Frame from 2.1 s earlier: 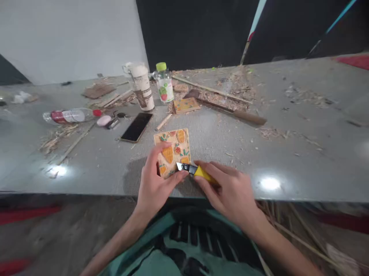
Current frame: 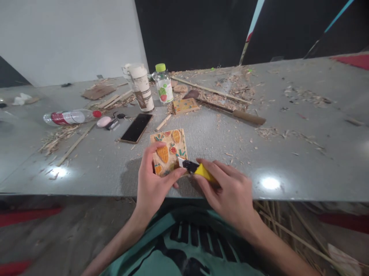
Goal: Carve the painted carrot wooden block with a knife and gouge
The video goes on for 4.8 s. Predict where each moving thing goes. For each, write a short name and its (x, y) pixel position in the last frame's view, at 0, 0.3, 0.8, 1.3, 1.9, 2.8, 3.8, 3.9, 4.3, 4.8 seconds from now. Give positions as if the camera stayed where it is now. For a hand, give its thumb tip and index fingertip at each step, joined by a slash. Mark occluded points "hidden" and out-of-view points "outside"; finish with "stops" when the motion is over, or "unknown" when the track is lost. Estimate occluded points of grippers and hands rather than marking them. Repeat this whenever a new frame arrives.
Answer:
painted carrot wooden block: (169, 153) (154, 156) (176, 150) (182, 163) (190, 161) (191, 166) (192, 167) (192, 167) (189, 164) (193, 169)
yellow utility knife: (200, 169) (221, 150) (212, 122) stops
small wooden-handled gouge: (164, 123) (164, 123) hidden hidden (202, 139) (203, 156) (197, 148) (195, 147) (196, 148) (207, 159)
left hand: (184, 167)/(166, 148) (158, 160)/(139, 127) (176, 151)/(182, 137) (165, 163)/(185, 138) (184, 174)/(186, 153) (188, 184)/(198, 175) (184, 182)/(198, 176) (183, 183)/(198, 177) (179, 185)/(194, 169) (183, 185)/(191, 183)
right hand: (198, 175)/(197, 163) (218, 153)/(221, 152) (160, 124)/(158, 124) unknown

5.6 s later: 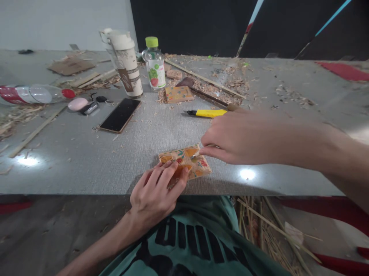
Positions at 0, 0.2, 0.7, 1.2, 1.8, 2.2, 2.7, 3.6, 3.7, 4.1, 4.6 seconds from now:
right hand: (204, 148)/(228, 153) (204, 148)/(228, 153) (204, 147)/(227, 152) (205, 148)/(228, 152) (205, 149)/(220, 155) (203, 151)/(220, 161) (202, 152)/(222, 163) (205, 153)/(223, 164) (206, 156)/(225, 168) (204, 156)/(221, 169) (201, 151)/(217, 162)

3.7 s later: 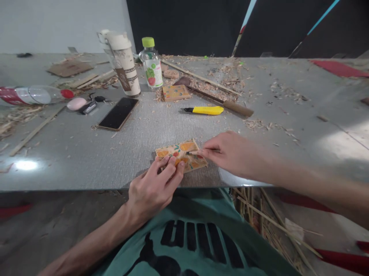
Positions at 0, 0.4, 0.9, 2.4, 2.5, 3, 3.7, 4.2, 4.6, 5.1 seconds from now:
small wooden-handled gouge: (199, 153) (198, 152) (200, 145) (199, 153) (198, 153) (199, 154) (202, 156) (206, 158) (203, 158) (201, 158)
left hand: (167, 176)/(182, 164) (166, 177)/(182, 164) (167, 176)/(182, 167) (166, 176)/(181, 169) (167, 176)/(181, 169) (167, 175)/(181, 169) (167, 176)/(183, 169) (168, 176)/(182, 170) stops
right hand: (202, 150)/(220, 160) (199, 150)/(216, 161) (196, 145)/(213, 156) (201, 151)/(209, 157) (201, 151)/(209, 156) (198, 152)/(220, 161) (205, 154)/(212, 160) (207, 158)/(220, 163) (203, 158)/(216, 164) (201, 157)/(215, 170)

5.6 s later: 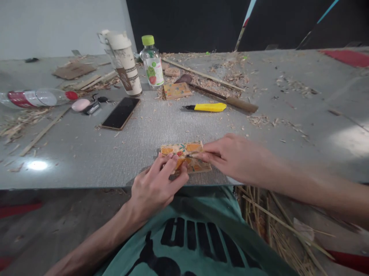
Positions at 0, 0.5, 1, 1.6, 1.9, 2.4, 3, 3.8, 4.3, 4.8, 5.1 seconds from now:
small wooden-handled gouge: (201, 155) (207, 154) (203, 152) (200, 155) (201, 151) (203, 155) (199, 154) (201, 151) (202, 148) (222, 124) (213, 130)
left hand: (171, 172)/(183, 169) (171, 173)/(185, 168) (170, 175)/(185, 169) (170, 173)/(183, 170) (171, 172)/(183, 169) (173, 171)/(184, 169) (170, 174)/(183, 168) (173, 171)/(184, 168) (170, 173)/(185, 164) stops
right hand: (202, 153)/(215, 164) (206, 154)/(218, 166) (206, 150)/(215, 156) (203, 152)/(212, 165) (204, 151)/(211, 158) (204, 154)/(216, 166) (199, 152)/(215, 166) unknown

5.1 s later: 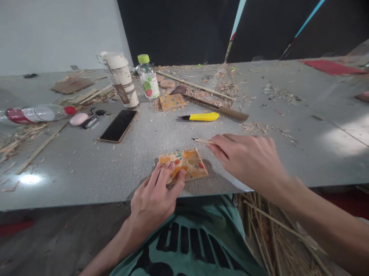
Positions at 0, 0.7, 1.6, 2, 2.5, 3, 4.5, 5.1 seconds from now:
small wooden-handled gouge: (208, 142) (209, 150) (202, 159) (200, 157) (200, 159) (199, 160) (202, 163) (198, 165)
right hand: (209, 150)/(214, 156) (211, 151)/(217, 158) (206, 155)/(216, 161) (199, 156)/(213, 161) (198, 157)/(212, 168) (199, 158)/(210, 165) (204, 162)/(216, 172) (202, 164)/(211, 178)

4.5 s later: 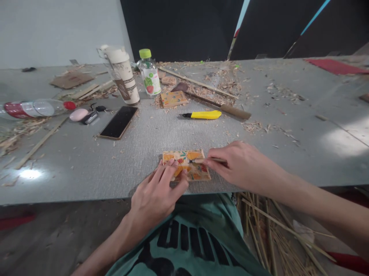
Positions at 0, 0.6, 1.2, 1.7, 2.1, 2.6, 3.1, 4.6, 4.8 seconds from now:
small wooden-handled gouge: (203, 160) (199, 162) (206, 157) (200, 161) (199, 163) (201, 158) (204, 159) (193, 161) (194, 165)
right hand: (205, 159)/(217, 170) (203, 161)/(212, 176) (205, 159)/(216, 168) (203, 160)/(213, 171) (202, 163)/(208, 169) (210, 158)/(211, 163) (213, 153)/(212, 158) (204, 155)/(209, 161) (205, 153)/(214, 159)

